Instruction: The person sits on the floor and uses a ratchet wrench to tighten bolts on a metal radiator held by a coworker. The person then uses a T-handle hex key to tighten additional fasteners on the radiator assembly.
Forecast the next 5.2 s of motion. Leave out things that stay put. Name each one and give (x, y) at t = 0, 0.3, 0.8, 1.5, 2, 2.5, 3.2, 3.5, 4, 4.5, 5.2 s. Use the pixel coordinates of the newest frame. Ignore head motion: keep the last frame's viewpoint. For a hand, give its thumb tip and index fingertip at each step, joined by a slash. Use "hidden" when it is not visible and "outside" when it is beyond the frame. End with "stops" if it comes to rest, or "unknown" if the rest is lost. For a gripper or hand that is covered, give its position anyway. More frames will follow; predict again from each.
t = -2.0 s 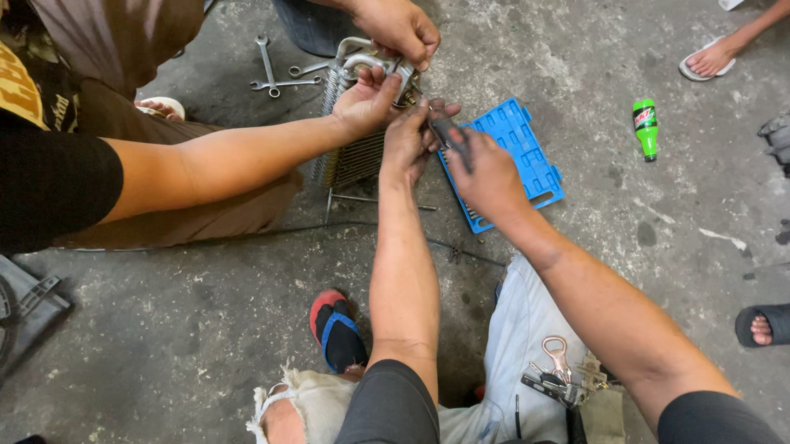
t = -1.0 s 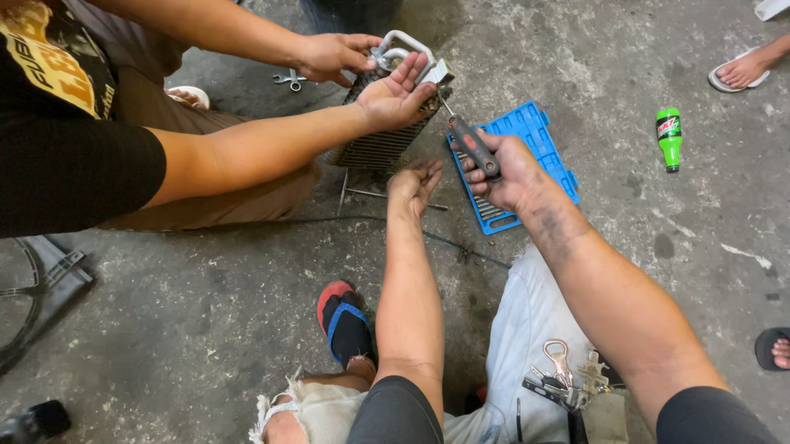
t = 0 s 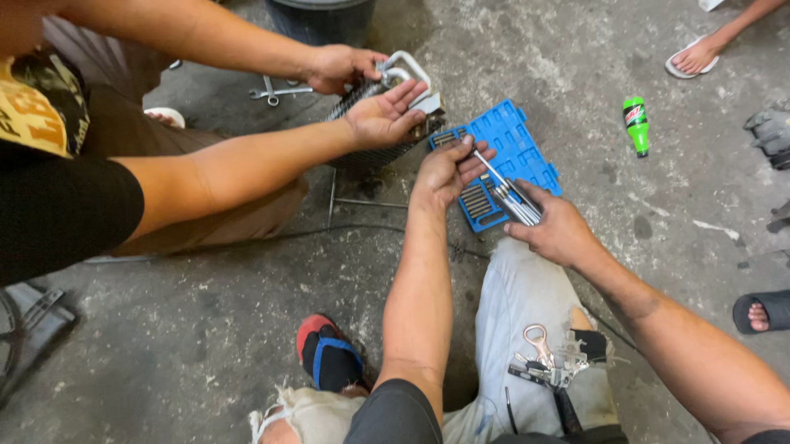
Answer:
folding hex key set: (512, 201) (512, 196) (510, 221) (501, 234) (501, 234) (499, 235) stops
left hand: (468, 141)/(475, 142) (468, 135)/(474, 136) (484, 148)/(483, 148) (483, 172)/(477, 173) (485, 160)/(483, 164) (486, 164)/(485, 169) (472, 177)/(471, 179) (468, 179)/(465, 181) (472, 179)/(471, 181) (475, 180)/(473, 182) (479, 177)/(478, 181)
right hand: (509, 231)/(521, 181) (507, 225)/(520, 174) (506, 230)/(503, 224) (497, 254)/(492, 227) (496, 251)/(492, 229) (495, 248)/(490, 235) (492, 256)/(485, 241) (491, 257)/(487, 248) (494, 254)/(487, 239) stops

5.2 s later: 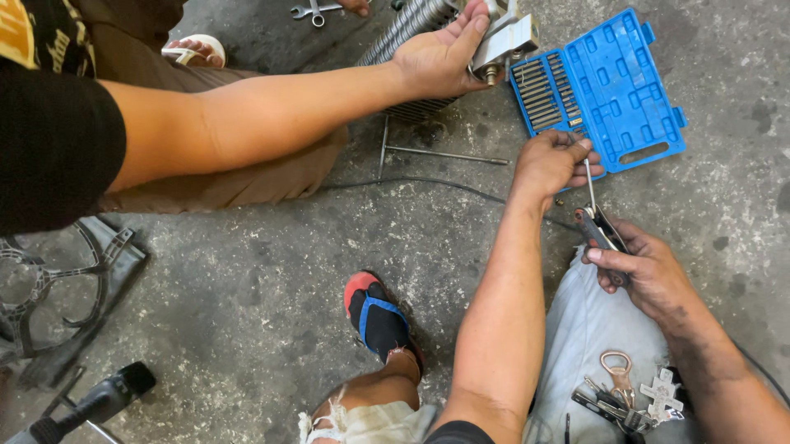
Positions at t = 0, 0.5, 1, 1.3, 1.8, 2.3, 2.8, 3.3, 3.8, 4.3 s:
folding hex key set: (600, 236) (603, 233) (595, 190) (559, 180) (537, 150) (527, 129) (523, 106) (508, 95) (527, 77) (536, 83)
left hand: (588, 141)/(586, 145) (590, 138)/(585, 138) (531, 86)/(538, 78) (500, 71)/(523, 76) (499, 43)/(528, 52) (488, 33)/(523, 36) (491, 28)/(526, 22) (491, 21)/(522, 24) (506, 28)/(510, 35) (521, 34)/(526, 44)
right hand: (596, 254)/(588, 228) (595, 247)/(592, 235) (569, 221)/(603, 159) (528, 214)/(563, 138) (506, 188)/(545, 125) (490, 164)/(532, 95) (504, 146)/(544, 67) (516, 102)/(518, 119) (546, 97)/(566, 69) (552, 90)/(532, 93)

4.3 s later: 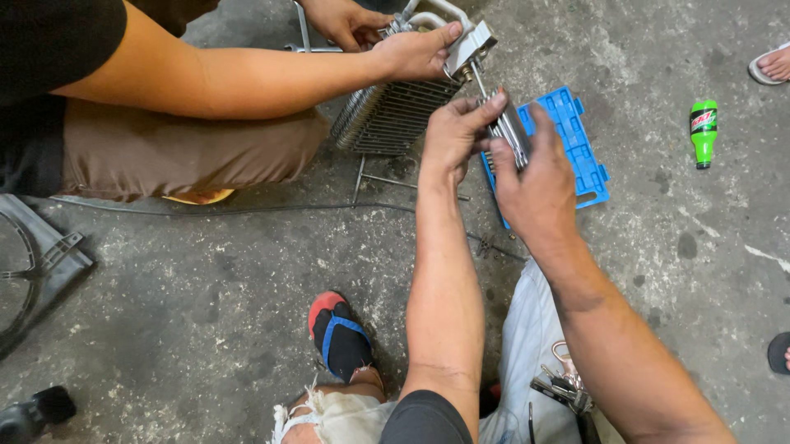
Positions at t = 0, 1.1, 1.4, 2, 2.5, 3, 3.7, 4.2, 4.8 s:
folding hex key set: (506, 128) (515, 133) (492, 146) (502, 136) (502, 142) (527, 130) (534, 145) (521, 144) (525, 149)
left hand: (497, 91)/(498, 100) (499, 94)/(501, 106) (489, 89)/(502, 108) (500, 87)/(496, 104) (504, 90)/(497, 108) (509, 76)/(526, 96) (514, 79)/(522, 98) (504, 97)/(515, 116) (535, 84)/(521, 101)
right hand: (520, 132)/(502, 137) (537, 124)/(491, 130) (513, 132)/(491, 135) (543, 137)/(535, 128) (522, 153)/(495, 148) (559, 132)/(520, 141) (542, 165)/(562, 142) (532, 162)/(541, 143) (570, 159)/(547, 156)

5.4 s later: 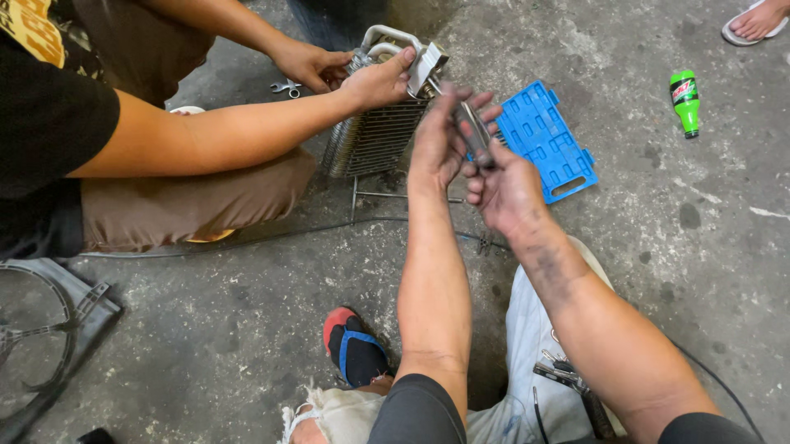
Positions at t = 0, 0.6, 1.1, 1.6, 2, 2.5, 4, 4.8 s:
folding hex key set: (473, 133) (469, 152) (473, 149) (471, 152) (471, 149) (469, 163) (470, 159) (457, 150)
left hand: (457, 90)/(470, 100) (464, 89)/(465, 106) (460, 103)/(469, 115) (460, 99)/(468, 113) (447, 96)/(462, 112) (471, 102)/(457, 130) (476, 109)/(470, 132) (448, 100)/(455, 126)
right hand: (494, 133)/(469, 146) (497, 150)/(498, 140) (507, 142)/(464, 153) (495, 150)/(469, 165) (495, 148)/(464, 161) (494, 160)/(482, 161) (498, 154)/(475, 175) (480, 142)/(449, 157)

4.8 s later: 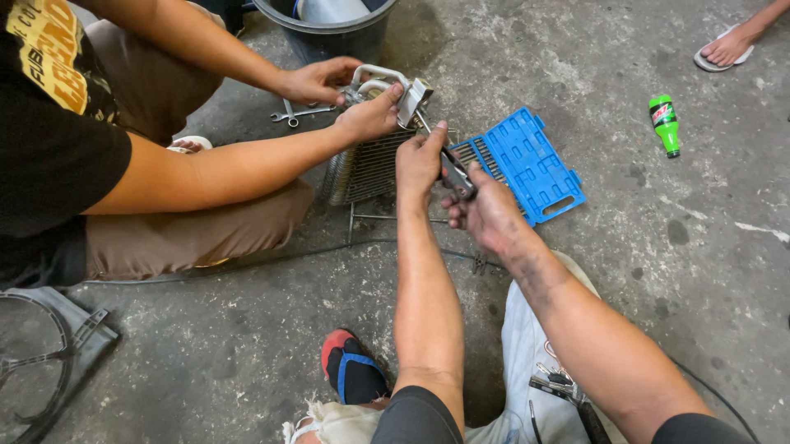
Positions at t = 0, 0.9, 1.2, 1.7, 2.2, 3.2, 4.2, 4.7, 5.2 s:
folding hex key set: (453, 169) (449, 142) (458, 152) (437, 121) (444, 138) (442, 137) (454, 144) (451, 142) (457, 144)
left hand: (444, 121)/(451, 145) (434, 108)/(447, 133) (439, 114)/(451, 133) (433, 107)/(451, 122) (414, 107)/(439, 114) (421, 112)/(442, 115) (413, 112)/(431, 111) stops
right hand: (475, 162)/(446, 176) (447, 167)/(463, 136) (459, 141)/(454, 149) (457, 147)/(452, 106) (439, 164)/(442, 137) (434, 151)/(445, 137) (445, 162)/(458, 141) (443, 159)/(454, 135) (451, 120)/(437, 141)

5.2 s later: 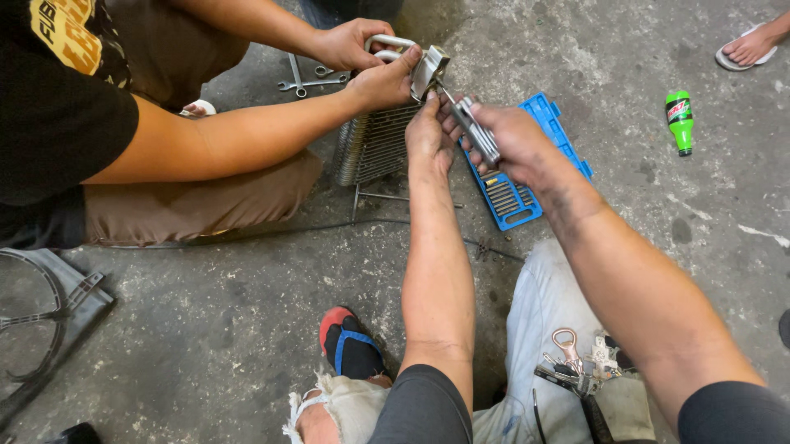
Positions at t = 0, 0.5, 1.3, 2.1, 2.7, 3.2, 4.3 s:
folding hex key set: (474, 132) (474, 114) (477, 122) (486, 118) (487, 103) (479, 104) (471, 103)
left hand: (432, 93)/(449, 96) (447, 92)/(445, 92) (446, 83)/(456, 88) (452, 86)/(472, 87) (465, 77)/(475, 88) (453, 74)/(476, 81) (445, 85)/(471, 92)
right hand: (472, 106)/(455, 127) (470, 122)/(484, 121) (503, 93)/(487, 117) (501, 92)/(478, 103) (483, 122)/(513, 83) (485, 127)/(497, 89) (480, 126)/(490, 93)

